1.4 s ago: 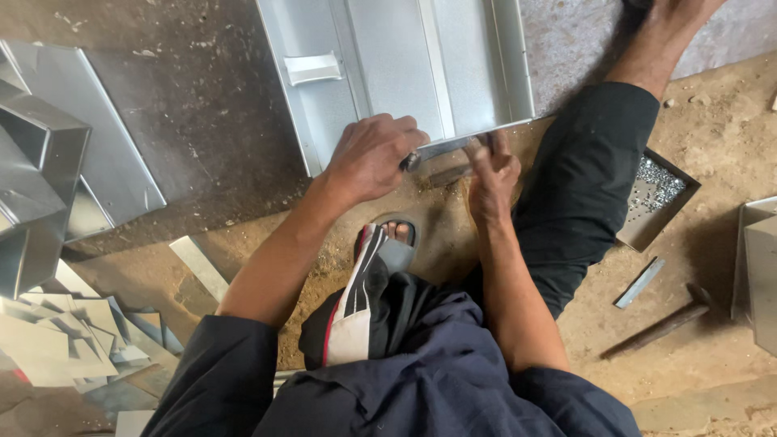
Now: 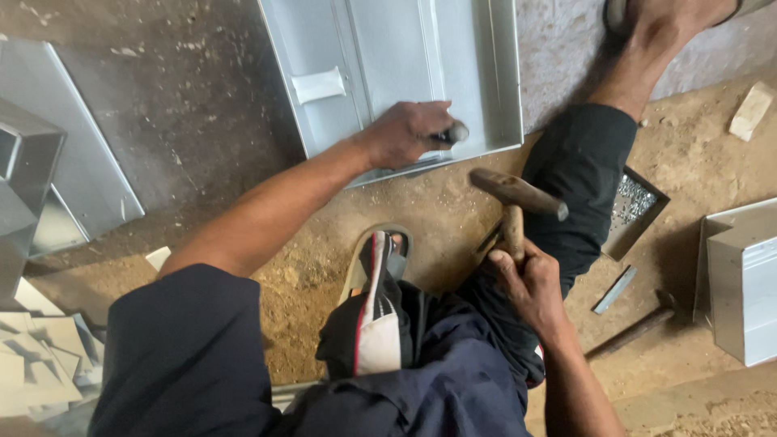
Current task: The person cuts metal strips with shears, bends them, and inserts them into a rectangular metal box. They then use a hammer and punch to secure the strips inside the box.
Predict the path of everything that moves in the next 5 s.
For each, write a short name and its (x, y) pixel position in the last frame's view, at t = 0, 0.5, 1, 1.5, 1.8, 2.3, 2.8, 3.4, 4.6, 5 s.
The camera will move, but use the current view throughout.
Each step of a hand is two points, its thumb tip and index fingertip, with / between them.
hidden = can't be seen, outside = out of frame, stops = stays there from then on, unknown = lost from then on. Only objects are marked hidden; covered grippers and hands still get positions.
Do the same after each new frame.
open rectangular metal box: (391, 73) (391, 73) (391, 73) (391, 73) (391, 73) (391, 73) (393, 65) (439, 59) (460, 79) (443, 83)
dark steel punch: (447, 135) (453, 124) (453, 138) (456, 135) (456, 137) (440, 99) (377, 156) (413, 178) (407, 192) (408, 196)
hammer with light wooden handle: (514, 222) (593, 191) (516, 182) (685, 139) (509, 199) (464, 216) stops
left hand: (453, 146)/(462, 135) (460, 136)/(460, 132) (459, 132)/(457, 139) (458, 132)/(463, 132) (459, 128)/(464, 136) (453, 108)/(451, 100) (391, 165)/(392, 151) (403, 163)/(415, 160) (420, 173)/(415, 173) (419, 176)/(417, 176)
right hand: (498, 254)/(507, 257) (559, 226)/(531, 249) (529, 214)/(521, 240) (639, 226)/(608, 246) (537, 236)/(529, 263) (580, 213)/(584, 204) (593, 212)/(596, 209) (632, 210)/(631, 208) (434, 158)/(438, 153) (465, 151)/(466, 135)

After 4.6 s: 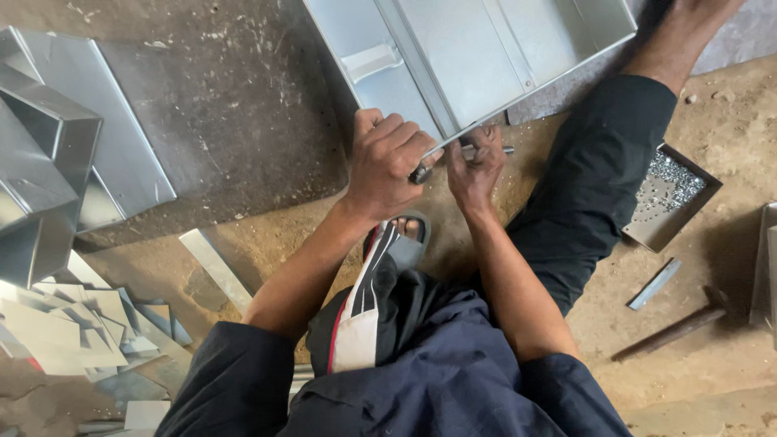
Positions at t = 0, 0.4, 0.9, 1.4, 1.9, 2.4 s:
open rectangular metal box: (465, 42) (455, 55) (451, 45) stops
dark steel punch: (419, 172) (423, 178) (433, 112) (454, 123) (462, 126) (458, 129)
hammer with light wooden handle: (476, 182) (476, 182) (476, 182) (491, 206) (530, 198) (505, 181)
left hand: (433, 152)/(427, 153) (434, 157)/(432, 157) (444, 118)/(439, 100) (449, 116)/(463, 124) (453, 114)/(458, 129) (456, 118)/(455, 127)
right hand: (452, 139)/(457, 134) (485, 131)/(488, 115) (488, 121)/(496, 117) (481, 220)/(486, 228) (527, 223)/(522, 235) (523, 215)/(521, 230)

